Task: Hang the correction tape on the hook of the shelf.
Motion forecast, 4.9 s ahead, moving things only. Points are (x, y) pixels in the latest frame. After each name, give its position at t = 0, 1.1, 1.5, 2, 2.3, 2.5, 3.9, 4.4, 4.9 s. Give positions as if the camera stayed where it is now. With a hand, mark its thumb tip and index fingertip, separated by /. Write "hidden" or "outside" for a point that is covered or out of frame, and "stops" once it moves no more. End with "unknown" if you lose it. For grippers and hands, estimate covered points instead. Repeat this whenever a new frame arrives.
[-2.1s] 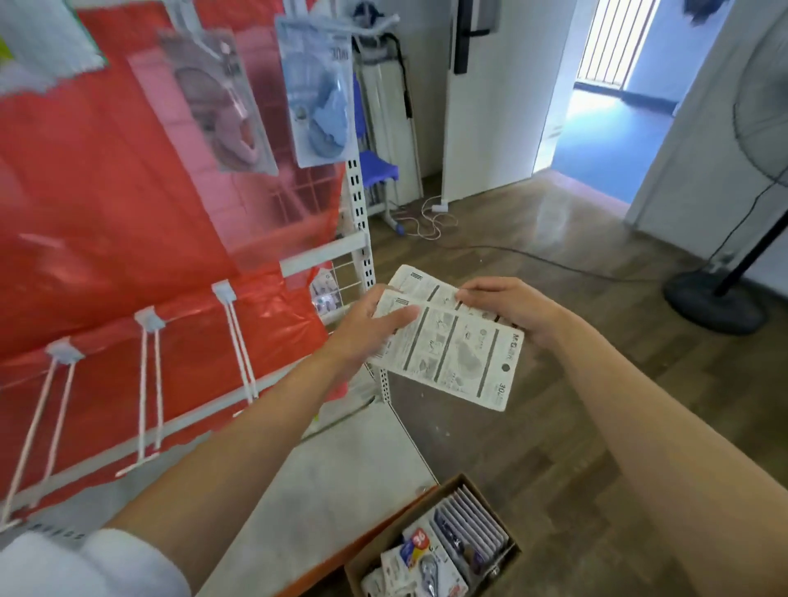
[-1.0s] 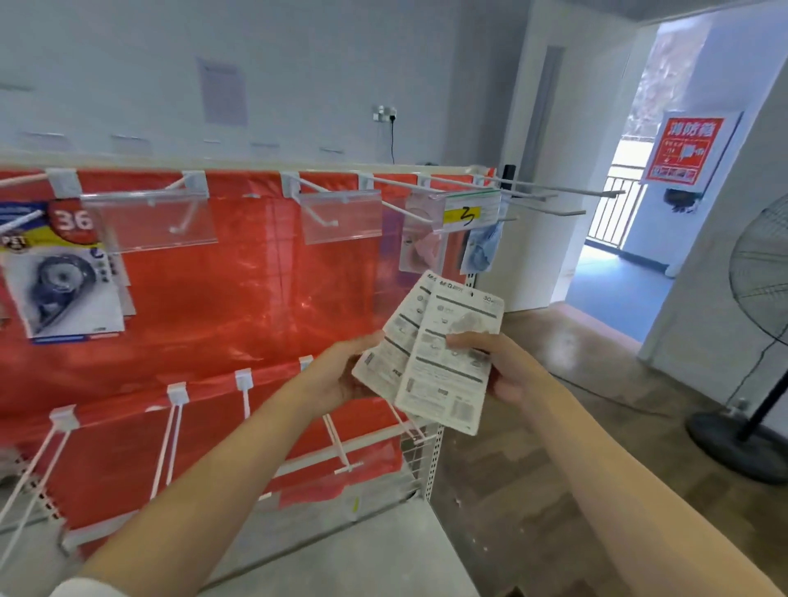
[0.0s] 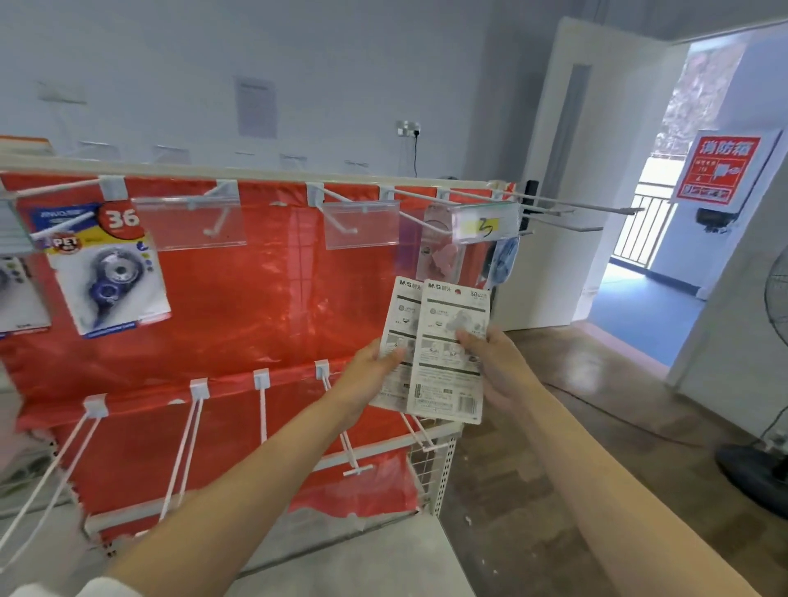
pink correction tape pack: (448, 352) (474, 356) (488, 317) (501, 316) (490, 313) (483, 301) (488, 304) (538, 318) (545, 281)
pink correction tape pack: (396, 342) (536, 333) (570, 310) (591, 285) (579, 282) (562, 284) (553, 225) stops
left hand: (407, 345)/(415, 337) (477, 340)/(474, 331) (502, 316)/(479, 315) (489, 317)/(482, 309) (481, 314)/(470, 309) (478, 302)/(462, 297) (481, 304)/(473, 301) (521, 306)/(522, 307) (518, 334)/(520, 338)
right hand: (452, 331)/(445, 321) (498, 332)/(489, 299) (520, 318)/(519, 302) (537, 291)/(536, 271) (530, 292)/(527, 272) (519, 288)/(513, 276) (505, 309)/(498, 297) (545, 343)/(525, 319) (536, 296)/(538, 282)

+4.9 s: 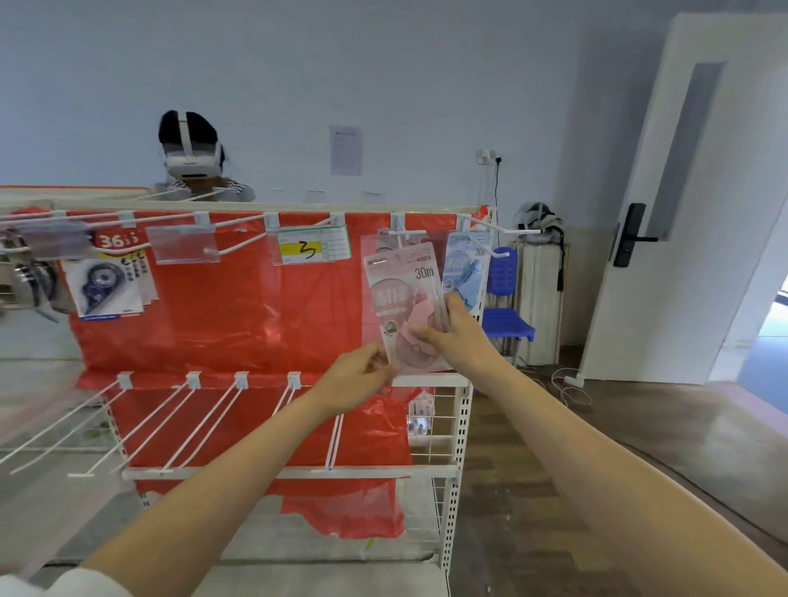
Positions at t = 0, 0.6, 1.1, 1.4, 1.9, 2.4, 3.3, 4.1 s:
pink correction tape pack: (408, 309) (410, 306) (401, 286) (394, 285) stops
left hand: (396, 365)/(391, 369) (387, 374)/(387, 375) (361, 363)/(362, 363) (351, 359)/(352, 359) (374, 386)/(378, 385) (476, 501)/(483, 483) outside outside
right hand: (407, 325)/(431, 311) (409, 317)/(423, 315) (397, 295)/(413, 304) (386, 287)/(409, 301) (416, 335)/(430, 327) (539, 459)/(554, 438) outside outside

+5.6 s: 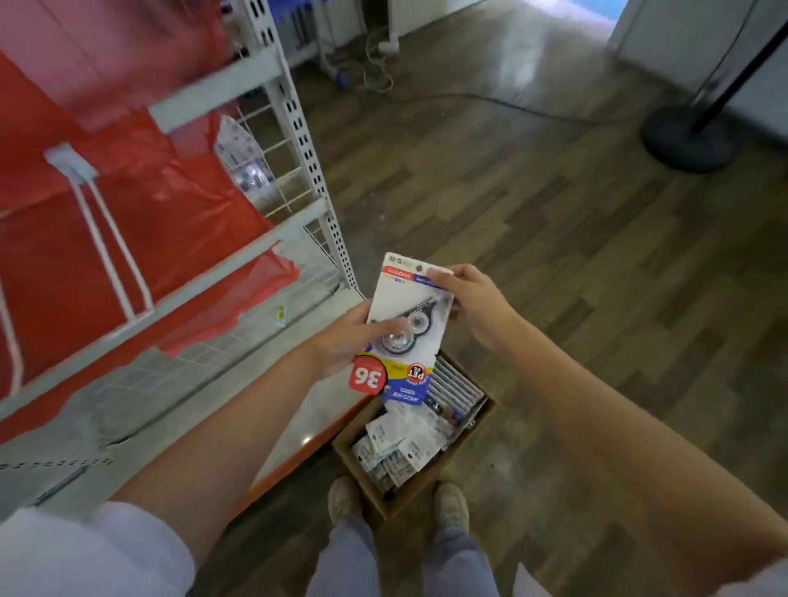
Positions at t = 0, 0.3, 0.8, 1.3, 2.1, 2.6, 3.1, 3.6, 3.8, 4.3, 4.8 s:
silver 36 correction tape pack: (401, 330) (381, 247) (354, 129) outside (197, 17) (128, 145) outside outside (114, 42) outside outside
light blue correction tape pack: hidden hidden (197, 142) outside outside outside outside outside outside outside outside
left hand: (412, 327)/(411, 308) (388, 234)/(388, 219) (223, 164)/(210, 124) outside outside outside outside outside outside unknown
right hand: (423, 273)/(434, 277) (374, 260)/(371, 236) (321, 118)/(330, 77) outside outside (35, 131)/outside outside/(39, 114) outside outside unknown

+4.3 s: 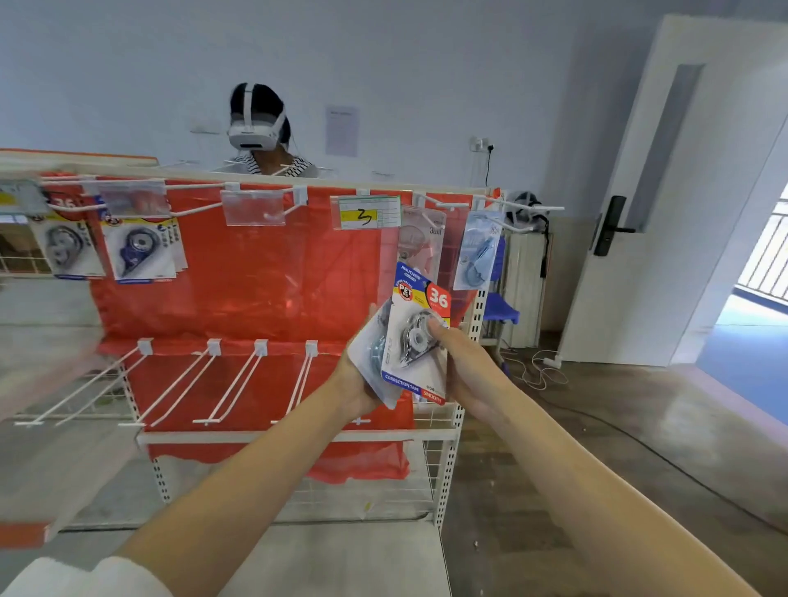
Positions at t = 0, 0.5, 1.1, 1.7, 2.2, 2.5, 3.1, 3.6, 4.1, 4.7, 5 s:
silver 36 correction tape pack: (416, 334) (443, 333) (418, 338) (260, 319) (107, 294) (28, 283) outside (3, 253) (58, 248) (65, 247) (65, 247)
light blue correction tape pack: (371, 354) (382, 353) (332, 336) (162, 334) outside outside outside outside outside outside (70, 313)
left hand: (404, 304)/(431, 318) (396, 359)/(405, 350) (330, 341)/(334, 331) (151, 334)/(159, 328) outside/(0, 321) outside outside outside outside outside (60, 310)/(68, 307)
right hand: (421, 320)/(407, 327) (443, 323)/(447, 317) (409, 327)/(418, 314) (248, 312)/(256, 306) (90, 295)/(100, 280) (7, 280)/(27, 257) outside outside/(12, 236) (33, 246)/(68, 240) (79, 278)/(99, 269) (137, 302)/(151, 285)

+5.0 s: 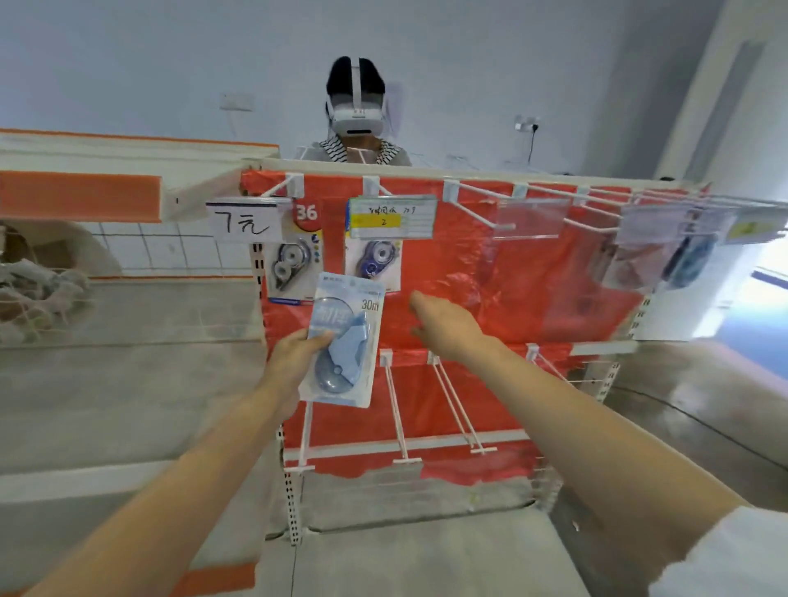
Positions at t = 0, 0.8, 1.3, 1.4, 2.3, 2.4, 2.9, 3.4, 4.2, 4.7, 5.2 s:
light blue correction tape pack: (342, 340) (647, 360) (742, 337) (761, 320) outside outside (716, 263) (689, 254) stops
left hand: (331, 337)/(338, 334) (649, 354)/(662, 357) (764, 328)/(753, 349) (768, 328)/(743, 332) (771, 334)/(767, 331) (763, 331)/(756, 326) (716, 315)/(706, 311) (703, 324)/(692, 319) (728, 399)/(725, 393) (747, 550)/(737, 547) outside
right hand: (410, 323)/(413, 302) (711, 390)/(681, 362) (752, 352)/(732, 336) (775, 328)/(762, 318) outside outside (732, 268)/(723, 267) (702, 263)/(697, 263) (753, 359)/(754, 346) (783, 545)/(786, 538) outside

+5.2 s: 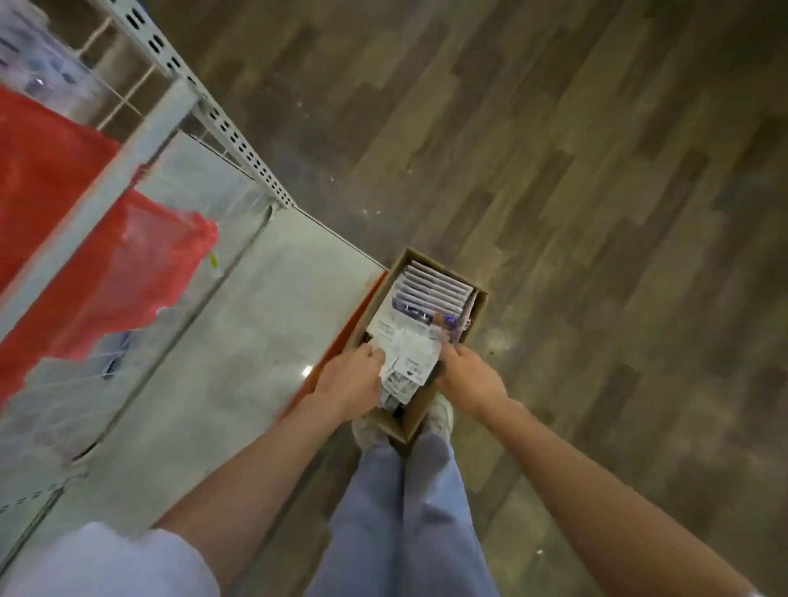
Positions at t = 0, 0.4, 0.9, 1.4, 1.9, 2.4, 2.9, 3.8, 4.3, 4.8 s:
purple 36 correction tape pack: (424, 314) (424, 314) (424, 314) (410, 312) (398, 326) (402, 336) (384, 318) hidden hidden hidden
gray-backed 36 correction tape pack: hidden hidden hidden (406, 331) (396, 354) (397, 361) (399, 360) (339, 192) hidden hidden
left hand: (380, 370)/(383, 356) (394, 352)/(394, 339) (396, 343)/(397, 331) (393, 341)/(394, 330) (383, 327)/(388, 311) (385, 335)/(386, 330) (399, 323)/(389, 333) (414, 286)/(318, 200) unknown
right hand: (440, 375)/(439, 352) (436, 348)/(438, 328) (431, 334)/(430, 315) (438, 333)/(432, 316) (426, 341)/(413, 330) (422, 346)/(414, 332) (421, 334)/(415, 314) (387, 161)/(433, 41) unknown

